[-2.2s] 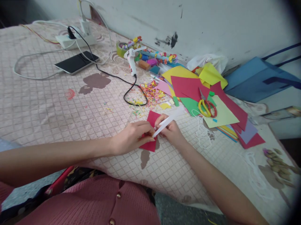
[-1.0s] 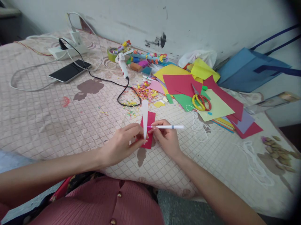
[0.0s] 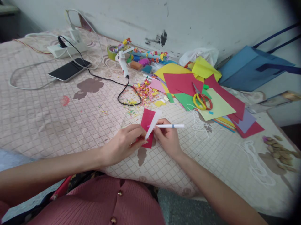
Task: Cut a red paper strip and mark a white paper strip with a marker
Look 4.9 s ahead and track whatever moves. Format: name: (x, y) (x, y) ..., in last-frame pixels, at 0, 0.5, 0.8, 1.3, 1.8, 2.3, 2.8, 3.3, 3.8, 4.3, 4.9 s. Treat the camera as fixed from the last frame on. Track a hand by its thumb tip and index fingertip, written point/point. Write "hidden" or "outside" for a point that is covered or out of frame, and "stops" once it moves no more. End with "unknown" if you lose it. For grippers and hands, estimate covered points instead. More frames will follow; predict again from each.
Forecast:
white marker with pink tip: (167, 126) (167, 126) (167, 126) (168, 126) (168, 137) (165, 137) (164, 136) (163, 132) (157, 127) (152, 121) (160, 128)
right hand: (154, 127)/(153, 127) (154, 127)/(153, 127) (154, 127)/(152, 126) (154, 126)/(154, 127) (153, 142)/(154, 144) (151, 143)/(151, 144) (151, 141)/(151, 142) (150, 139)/(148, 139) (147, 137)/(148, 138) (143, 138)/(145, 135) (149, 139)/(149, 140)

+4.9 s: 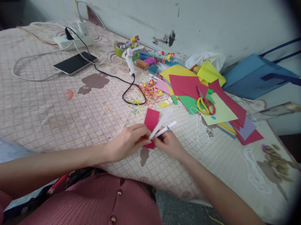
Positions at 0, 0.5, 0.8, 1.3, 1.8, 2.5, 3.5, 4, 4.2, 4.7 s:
white marker with pink tip: (164, 130) (168, 138) (169, 143) (168, 149) (168, 151) (166, 154) (167, 153) (167, 137) (164, 131) (156, 121)
right hand: (152, 139)/(152, 141) (154, 143)/(155, 145) (154, 146)/(155, 148) (154, 147)/(154, 149) (153, 148)/(153, 150) (150, 151)/(151, 153) (152, 149)/(152, 152) (153, 141)/(153, 143) (152, 140)/(153, 141) (147, 139)/(149, 136)

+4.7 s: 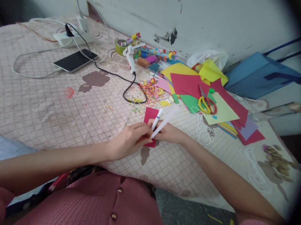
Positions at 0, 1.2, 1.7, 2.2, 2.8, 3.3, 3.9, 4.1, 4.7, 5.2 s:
white marker with pink tip: (157, 119) (151, 118) (149, 118) (155, 119) (166, 130) (174, 155) (158, 167) (160, 167) (178, 136) (179, 135)
long white strip: (165, 122) (167, 126) (168, 128) (165, 125) (165, 125) (162, 121) (163, 119) (163, 118) (162, 119) (136, 98)
left hand: (150, 139)/(150, 140) (151, 140)/(153, 140) (150, 140)/(153, 141) (150, 140)/(151, 141) (150, 138)/(149, 141) (149, 138)/(149, 140) (148, 137)/(149, 139) (149, 137)/(149, 139) (149, 138)/(149, 140) (141, 126)/(141, 128)
right hand: (147, 138)/(150, 135) (145, 136)/(146, 135) (145, 138)/(146, 137) (146, 137)/(149, 134) (154, 138)/(155, 141) (155, 151)/(154, 151) (150, 155)/(147, 154) (150, 155)/(148, 155) (163, 137)/(163, 138) (165, 135)/(165, 137)

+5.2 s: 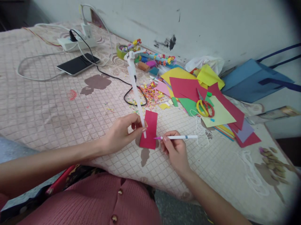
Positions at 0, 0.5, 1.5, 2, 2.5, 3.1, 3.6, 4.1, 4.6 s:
white marker with pink tip: (178, 137) (183, 131) (187, 111) (185, 112) (199, 111) (199, 110) (194, 109) (189, 108) (187, 110)
long white strip: (138, 102) (133, 82) (133, 59) (166, 78) stops
small clear marker cap: hidden hidden hidden hidden (170, 96) (170, 99) (170, 102) (171, 103) (170, 106)
left hand: (142, 128)/(141, 130) (142, 117)/(142, 117) (138, 79)/(141, 81) (157, 74)/(158, 72) (168, 98)/(169, 95) (168, 100)/(169, 99) (168, 102)/(171, 101) (168, 104)/(169, 103) (168, 107)/(167, 108)
right hand: (164, 137)/(164, 139) (170, 130)/(171, 132) (180, 107)/(178, 108) (179, 107)/(176, 110) (193, 104)/(191, 107) (197, 104)/(191, 107) (192, 103)/(187, 107) (190, 103)/(185, 107) (183, 105)/(179, 109)

